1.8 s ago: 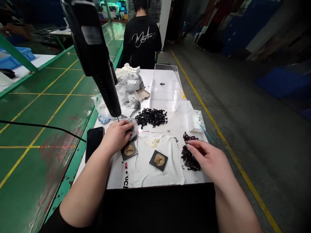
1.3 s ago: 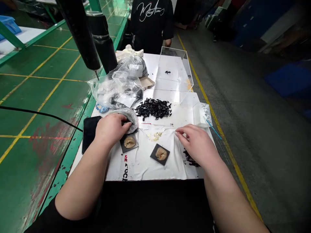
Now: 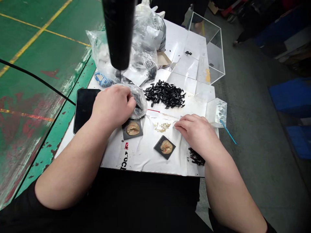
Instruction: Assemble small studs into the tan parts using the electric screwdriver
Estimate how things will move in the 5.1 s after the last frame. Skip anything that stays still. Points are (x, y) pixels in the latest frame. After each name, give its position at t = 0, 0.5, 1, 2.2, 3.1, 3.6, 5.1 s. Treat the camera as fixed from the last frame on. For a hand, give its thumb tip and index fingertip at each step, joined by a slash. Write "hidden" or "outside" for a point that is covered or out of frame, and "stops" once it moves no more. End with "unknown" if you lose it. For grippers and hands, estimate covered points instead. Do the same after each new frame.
left hand: (131, 99)/(131, 103) (135, 98)/(132, 103) (135, 99)/(133, 105) (135, 101)/(133, 104) (134, 102)/(132, 104) (134, 101)/(132, 104) (165, 155)/(170, 155)
right hand: (178, 126)/(175, 128) (182, 133)/(170, 123) (186, 139)/(175, 126) (179, 138)/(169, 126) (177, 137)/(168, 125) (174, 136)/(164, 126) (200, 153)/(196, 148)

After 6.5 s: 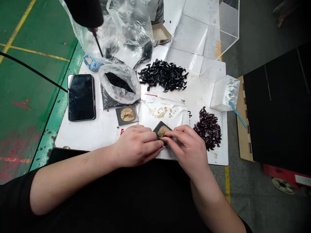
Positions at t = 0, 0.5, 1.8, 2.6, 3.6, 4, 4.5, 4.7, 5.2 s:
thin blue applicator brush: (238, 115) (238, 115) (258, 108) (296, 121) (203, 140) (202, 141) (204, 145) (241, 144) (255, 110)
right hand: (166, 137)/(165, 135) (196, 136)/(199, 131) (257, 116)/(261, 108) outside (216, 142)/(223, 138) (216, 143)/(223, 142) (219, 149)/(226, 147) (257, 147)/(265, 149) (257, 117)/(261, 111)

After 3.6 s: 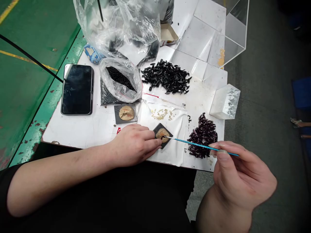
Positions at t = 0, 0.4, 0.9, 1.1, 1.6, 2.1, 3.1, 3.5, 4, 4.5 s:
thin blue applicator brush: (203, 146) (202, 148) (204, 152) (242, 154) (253, 121) (252, 119) (236, 121) stops
right hand: (215, 150)/(224, 147) (215, 151)/(224, 151) (219, 157)/(226, 156) (258, 159)/(266, 161) (256, 128)/(260, 123) (255, 124)/(257, 118) (201, 122)/(200, 117) (171, 91)/(167, 90) (152, 84)/(149, 88) (172, 73)/(174, 64)

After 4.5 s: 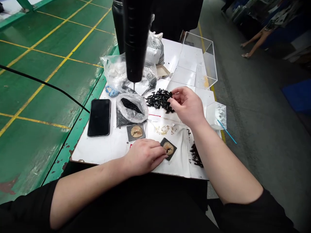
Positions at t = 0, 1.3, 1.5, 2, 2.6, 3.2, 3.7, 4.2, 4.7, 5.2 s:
small black plastic piece: (172, 95) hidden hidden (179, 142) (173, 149) stops
left hand: (167, 155)/(164, 156) (169, 171)/(166, 171) (168, 170)/(167, 169) (167, 159)/(167, 157) (167, 150)/(167, 148) (168, 153)/(168, 149) (167, 152)/(167, 148) stops
right hand: (169, 100)/(170, 94) (153, 138)/(151, 141) (155, 137)/(153, 141) (182, 143)/(178, 141) (176, 149)/(176, 151) (175, 147)/(174, 149) (181, 139)/(178, 140) (176, 131)/(173, 133) (176, 131)/(174, 133) (180, 131)/(177, 131)

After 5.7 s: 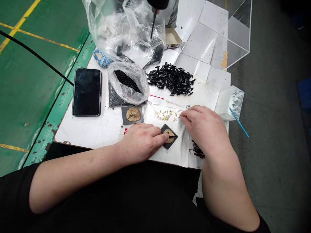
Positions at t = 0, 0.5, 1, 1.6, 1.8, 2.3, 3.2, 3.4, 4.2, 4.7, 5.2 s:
right hand: (184, 116)/(181, 118) (186, 116)/(183, 118) (186, 117)/(184, 119) (186, 117)/(183, 118) (186, 116)/(184, 119) (187, 119)/(184, 120) (175, 140)/(171, 137) (176, 141)/(171, 137) (170, 143)/(168, 142) (170, 143)/(168, 143) (174, 139)/(171, 137)

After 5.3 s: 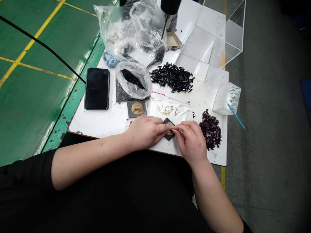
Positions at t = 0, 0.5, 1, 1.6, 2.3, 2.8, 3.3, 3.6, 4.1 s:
black electric screwdriver: (171, 8) (171, 8) (171, 8) (171, 8) (293, 6) outside (274, 108) (266, 109) (248, 104)
left hand: (170, 133)/(170, 129) (170, 132)/(169, 128) (168, 133)/(168, 128) (170, 131)/(170, 128) (170, 134)/(166, 132) (172, 136)/(172, 135) (173, 139)/(171, 127) (171, 137)/(170, 128) (170, 139)/(170, 129)

